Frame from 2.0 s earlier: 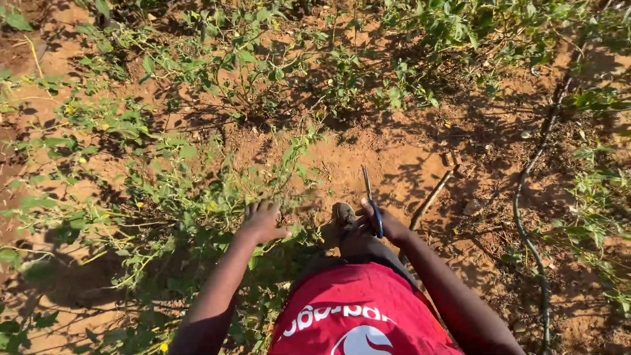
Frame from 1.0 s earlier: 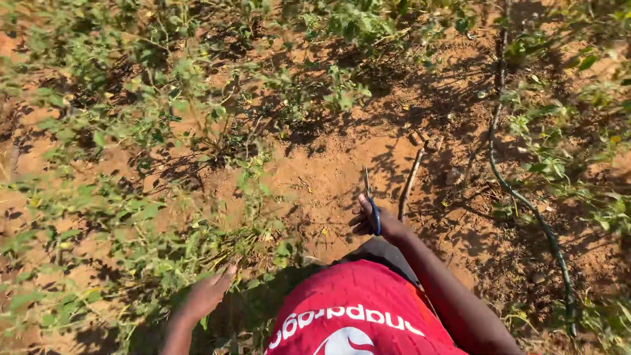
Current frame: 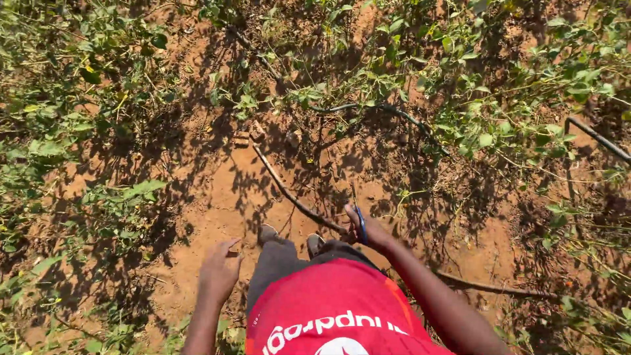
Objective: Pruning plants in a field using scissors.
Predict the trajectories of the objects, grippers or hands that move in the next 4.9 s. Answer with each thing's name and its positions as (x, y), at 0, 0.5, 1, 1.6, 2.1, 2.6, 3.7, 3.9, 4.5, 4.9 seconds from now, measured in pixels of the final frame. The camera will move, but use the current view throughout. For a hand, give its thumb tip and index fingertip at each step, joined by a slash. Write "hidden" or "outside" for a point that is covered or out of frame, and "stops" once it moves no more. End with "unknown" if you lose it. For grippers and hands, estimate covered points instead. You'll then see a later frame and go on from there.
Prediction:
blue-handled scissors: (358, 211) (383, 206) (359, 180) (372, 178) (420, 145) (459, 128) (422, 116) (419, 121) (410, 69) (431, 29)
plant stem with pale leaves: (350, 91) (350, 91) (350, 91) (350, 91) (350, 91) (350, 91) (281, 45) (258, 58) (247, 76) (242, 100)
left hand: (242, 253)/(236, 241) (274, 188)/(272, 183) (257, 159)/(258, 156) (274, 147)/(273, 144) (343, 120)/(342, 114) (398, 121)/(412, 110) (294, 37)/(297, 39) (276, 48)/(278, 43) (271, 52)/(266, 53) (275, 66)/(264, 65)
right hand: (347, 208)/(344, 225) (374, 197)/(363, 213) (351, 170)/(341, 186) (367, 169)/(353, 181) (417, 135)/(399, 150) (456, 116)/(435, 135) (418, 103)/(400, 125) (414, 108)/(398, 130) (403, 59)/(388, 83) (426, 19)/(411, 45)

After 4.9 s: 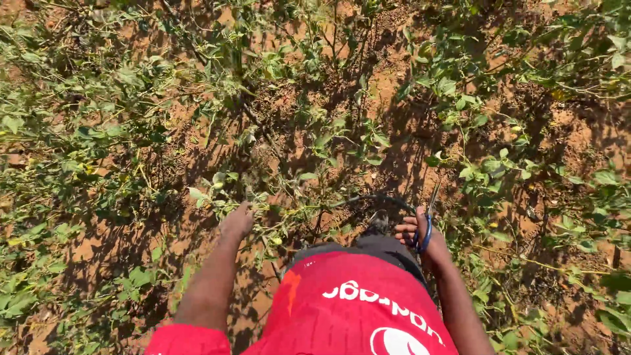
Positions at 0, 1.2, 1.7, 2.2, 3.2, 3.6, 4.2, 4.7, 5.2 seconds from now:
blue-handled scissors: (429, 215) (462, 135) (430, 61) (425, 28) (500, 15) (505, 19) outside outside outside
yellow leaf: hidden hidden (266, 66) outside outside hidden hidden hidden hidden
plant stem with pale leaves: (237, 197) (300, 177) (300, 177) (300, 177) hidden hidden hidden hidden hidden
left hand: (257, 209)/(248, 201) (298, 102)/(292, 105) (256, 63)/(253, 72) outside (425, 18)/(416, 18) outside/(421, 2) (389, 44)/(378, 42) (317, 57)/(300, 51) (310, 18)/(313, 25)
right hand: (422, 210)/(406, 220) (456, 127)/(439, 145) (421, 55)/(409, 78) (416, 20)/(405, 47) (494, 8)/(484, 32) (497, 11)/(482, 32) outside/(463, 11) outside outside

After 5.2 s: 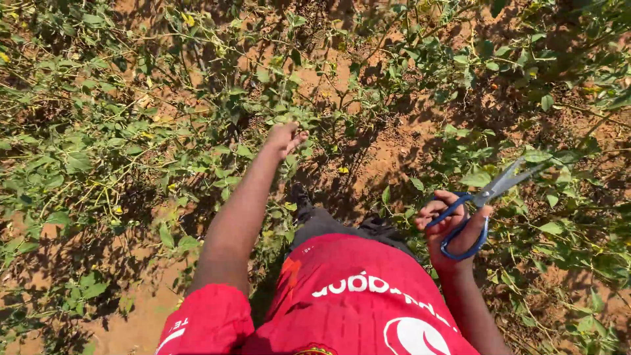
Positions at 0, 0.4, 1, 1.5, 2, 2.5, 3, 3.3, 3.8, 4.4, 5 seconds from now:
blue-handled scissors: (477, 202) (405, 181) (309, 157) (315, 153) (319, 150) (338, 163) (331, 169) (312, 171) (313, 131) (318, 140) (342, 138)
leafy green plant branch: (288, 113) (273, 88) (279, 94) (288, 103) (294, 108) (276, 103) (265, 102) (266, 108) (278, 116) (285, 117) (304, 120)
left hand: (296, 122)/(299, 126) (298, 109)/(302, 106) (306, 119)/(300, 108) (307, 131)/(307, 129) (314, 136)/(311, 125) (289, 127)/(285, 132) (265, 113)/(270, 118) (260, 119)/(272, 126) (269, 132)/(279, 138) (289, 151)/(290, 149) (289, 160)/(294, 156)
right hand: (494, 213)/(439, 193) (406, 184)/(375, 177) (307, 148)/(294, 172) (308, 143)/(296, 168) (312, 142)/(302, 168) (333, 155)/(318, 175) (327, 161)/(316, 183) (298, 171)/(312, 187) (299, 128)/(306, 145) (299, 148)/(305, 152) (321, 147)/(323, 152)

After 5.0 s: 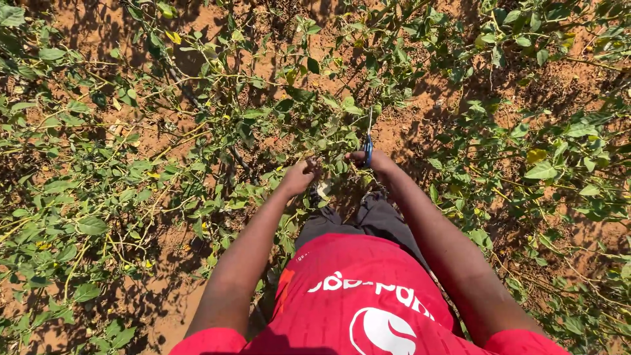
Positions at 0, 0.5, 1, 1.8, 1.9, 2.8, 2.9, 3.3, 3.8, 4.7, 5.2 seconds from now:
blue-handled scissors: (369, 141) (371, 142) (369, 145) (345, 160) (340, 159) (378, 174) (388, 175) (406, 169) (370, 149) (380, 213) (374, 211)
leafy green plant branch: (337, 136) (344, 139) (322, 140) (308, 139) (296, 137) (337, 154) (346, 155) (356, 149) (336, 165) (338, 161) (321, 161)
left hand: (314, 173)/(316, 167) (335, 171)/(331, 167) (309, 171)/(309, 166) (307, 156)/(300, 151) (290, 166)/(290, 152) (335, 183)/(338, 182) (344, 188)/(348, 185) (349, 180)/(348, 178) (349, 216)/(346, 213) (338, 180)/(326, 168) (302, 174)/(304, 167)
right hand: (350, 155)/(350, 159) (354, 159)/(353, 162) (351, 161)/(350, 162) (338, 158)/(328, 167) (332, 159)/(324, 170) (370, 170)/(361, 180) (377, 174)/(371, 182) (388, 187)/(391, 189) (358, 167)/(357, 165) (373, 219)/(375, 229) (366, 220)/(369, 228)

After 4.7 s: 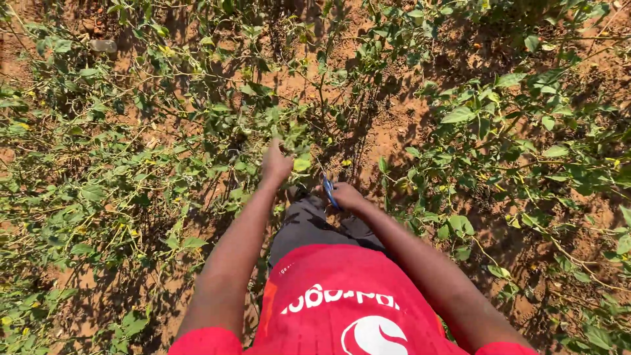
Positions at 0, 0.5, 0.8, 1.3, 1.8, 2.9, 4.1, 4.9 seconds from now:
blue-handled scissors: (326, 183) (323, 183) (310, 181) (308, 172) (320, 172) (325, 180) (328, 185) (329, 192)
leafy green plant branch: (289, 138) (281, 143) (291, 146) (293, 147) (289, 152) (289, 172) stops
left hand: (289, 155)/(279, 145) (263, 154)/(266, 148) (279, 152)/(280, 148) (285, 143)/(281, 147) (282, 145)/(282, 152) (273, 179)/(292, 173) (281, 182)/(294, 177) (285, 179)/(297, 176)
right hand: (317, 188)/(325, 201) (314, 190)/(321, 201) (304, 186)/(311, 200) (304, 175)/(307, 189) (311, 170)/(312, 191) (334, 192)/(347, 192) (323, 199)/(349, 200) (321, 205)/(339, 206)

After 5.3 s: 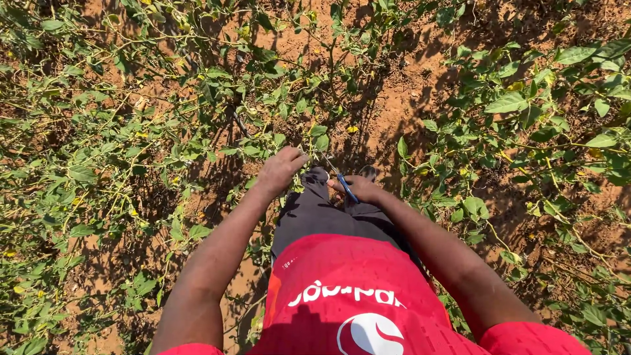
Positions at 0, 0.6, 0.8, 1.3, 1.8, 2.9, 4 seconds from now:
blue-handled scissors: (339, 177) (330, 167) (331, 167) (339, 158) (334, 155) (325, 151) (369, 150)
leafy green plant branch: (304, 155) (304, 154) (303, 155) (302, 163) (301, 166) (307, 179) (313, 133)
left hand: (294, 163)/(307, 158) (297, 164)/(309, 159) (296, 166)/(307, 161) (299, 174)/(311, 168) (301, 179)/(311, 172) (313, 188)/(314, 185) (300, 138)/(300, 132)
right hand: (329, 184)/(341, 196) (320, 184)/(345, 180) (328, 176)/(351, 179) (343, 174)/(362, 168) (346, 162)/(358, 158) (340, 163)/(342, 153) (359, 149)/(352, 161)

